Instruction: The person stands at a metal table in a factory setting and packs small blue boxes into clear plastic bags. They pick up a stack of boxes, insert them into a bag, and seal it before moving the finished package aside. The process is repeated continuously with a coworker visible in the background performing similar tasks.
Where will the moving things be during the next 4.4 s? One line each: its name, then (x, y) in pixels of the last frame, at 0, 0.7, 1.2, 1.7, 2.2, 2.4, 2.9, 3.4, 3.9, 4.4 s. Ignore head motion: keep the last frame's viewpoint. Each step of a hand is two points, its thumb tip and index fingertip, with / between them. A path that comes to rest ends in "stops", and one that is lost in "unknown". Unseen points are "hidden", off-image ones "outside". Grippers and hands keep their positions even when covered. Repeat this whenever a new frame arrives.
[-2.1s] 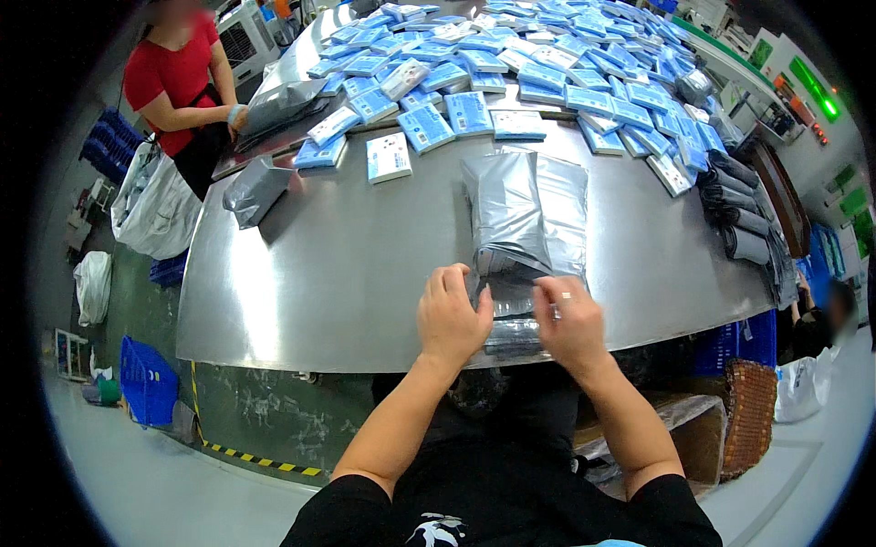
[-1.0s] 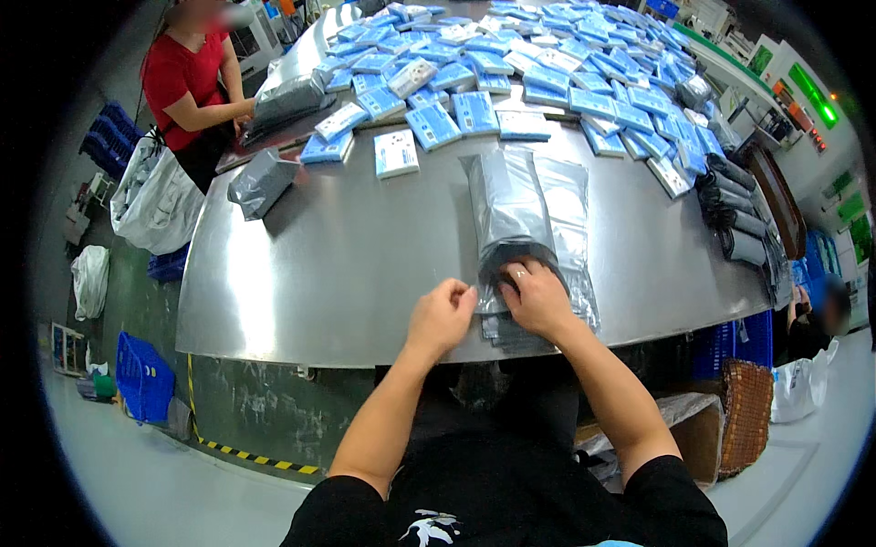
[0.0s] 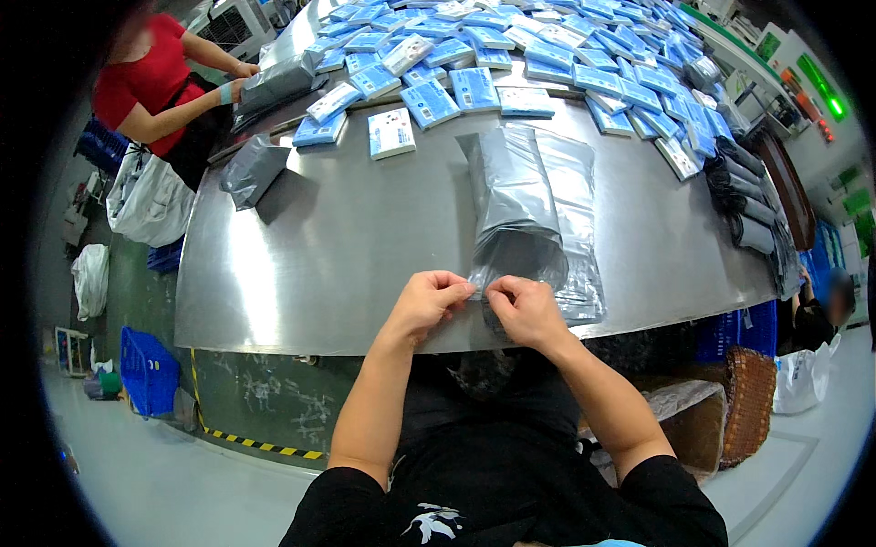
gray plastic mailer bag: (516, 208) (508, 214) (510, 193) (502, 179) (448, 168) (303, 181) (267, 184) stops
stack of small blue boxes: (524, 101) (524, 101) (524, 101) (524, 101) (524, 101) (524, 101) (524, 101) (524, 101) (527, 103) (471, 100)
left hand: (472, 286)/(471, 291) (445, 257)/(466, 218) (468, 243)/(473, 233) (463, 178)/(452, 186) (476, 184)/(452, 140) (329, 183)/(304, 155) (278, 200)/(266, 165) (510, 212)/(513, 197) (521, 216)/(524, 201) (518, 215)/(519, 202)
right hand: (492, 293)/(492, 295) (677, 343)/(685, 336) (555, 265)/(545, 264) (538, 185)/(542, 203) (527, 208)/(537, 214) (523, 210)/(532, 215) (522, 211)/(531, 216) (522, 232)/(523, 229) (537, 119)/(522, 99) (463, 93)/(474, 93)

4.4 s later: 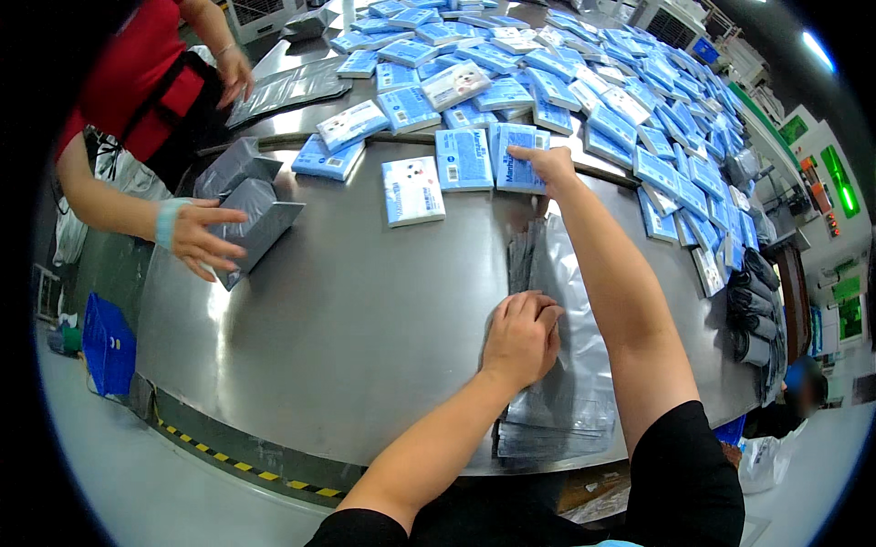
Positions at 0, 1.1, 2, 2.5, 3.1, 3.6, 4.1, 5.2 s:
stack of small blue boxes: (520, 157) (310, 211) (711, 285) (732, 237) (732, 274) (679, 381) (521, 392) (438, 386)
left hand: (552, 328)/(557, 313) (553, 330)/(557, 312) (544, 325)/(549, 313) (535, 330)/(543, 315) (539, 327)/(548, 314) (553, 325)/(551, 305) (465, 424)/(454, 300) (434, 436)/(416, 338)
right hand: (514, 148)/(524, 148) (294, 213)/(328, 189) (714, 267)/(707, 262) (738, 218)/(727, 234) (751, 277)/(738, 260) (688, 409)/(662, 358) (531, 415)/(525, 333) (443, 439)/(463, 332)

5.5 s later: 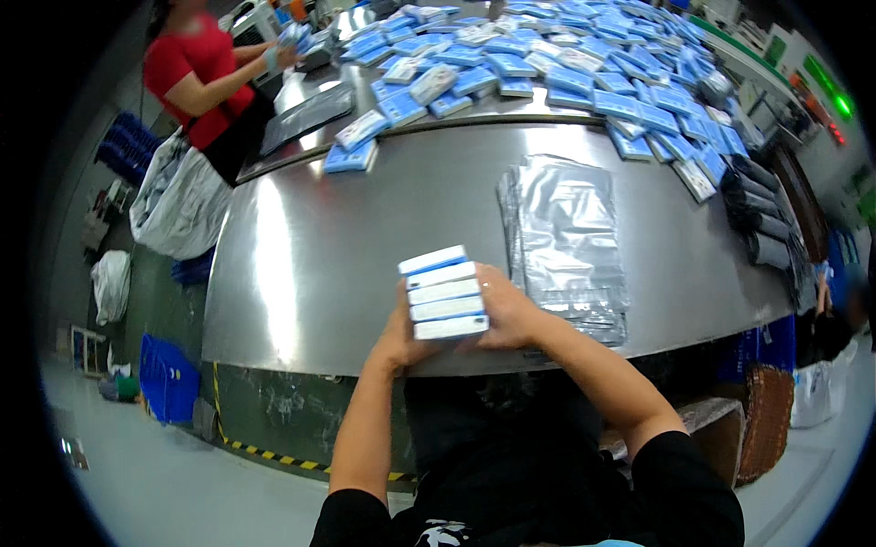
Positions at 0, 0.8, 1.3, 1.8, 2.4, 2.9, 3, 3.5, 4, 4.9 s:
gray plastic mailer bag: (568, 235) (568, 235) (564, 230) (567, 232) (567, 220) (576, 212) (577, 211) (567, 211) (585, 201) (576, 201)
stack of small blue boxes: (443, 294) (632, 293) (638, 295) (643, 299) (589, 299) (581, 284) (580, 281) (587, 278) (602, 266) (586, 272)
left hand: (452, 340)/(432, 283) (552, 294)/(561, 276) (557, 286)/(559, 281) (557, 283)/(563, 275) (558, 267)/(561, 260) (562, 252)/(566, 245) (560, 253)/(565, 246) (569, 259)/(571, 257) (559, 249)/(555, 231) (553, 291)/(548, 264)
right hand: (462, 349)/(455, 264) (667, 302)/(626, 275) (676, 301)/(641, 270) (616, 327)/(666, 276) (601, 332)/(624, 259) (594, 319)/(615, 254) (593, 310)/(620, 247) (583, 285)/(626, 231) (605, 266)/(638, 221) (582, 268)/(633, 222)

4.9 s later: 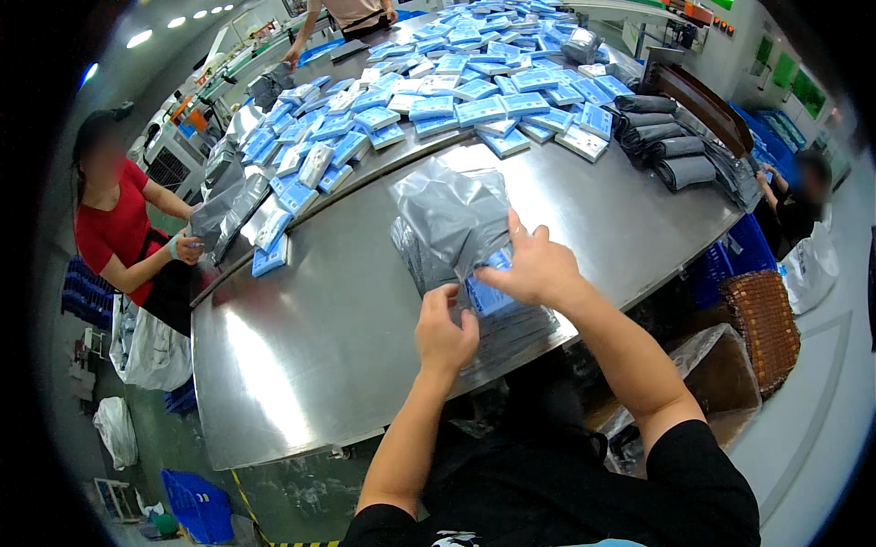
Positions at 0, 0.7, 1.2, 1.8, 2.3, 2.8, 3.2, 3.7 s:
gray plastic mailer bag: (454, 222) (438, 242) (428, 248) (436, 233) (433, 238) (444, 231) (453, 241) (446, 234)
stack of small blue boxes: (490, 280) (477, 281) (457, 304) (459, 271) hidden hidden hidden hidden
left hand: (468, 309)/(454, 287) (463, 308)/(457, 305) (459, 323)/(445, 295) (479, 279)/(452, 245) (469, 280)/(438, 250) (445, 274)/(440, 243) (443, 304)/(421, 275) (455, 313)/(448, 319)
right hand: (481, 279)/(520, 214) (481, 307)/(481, 257) (486, 301)/(488, 290) (488, 300)/(494, 299) (486, 303)/(490, 302) (477, 314)/(480, 311) (517, 292)/(523, 279) (448, 282)/(450, 281)

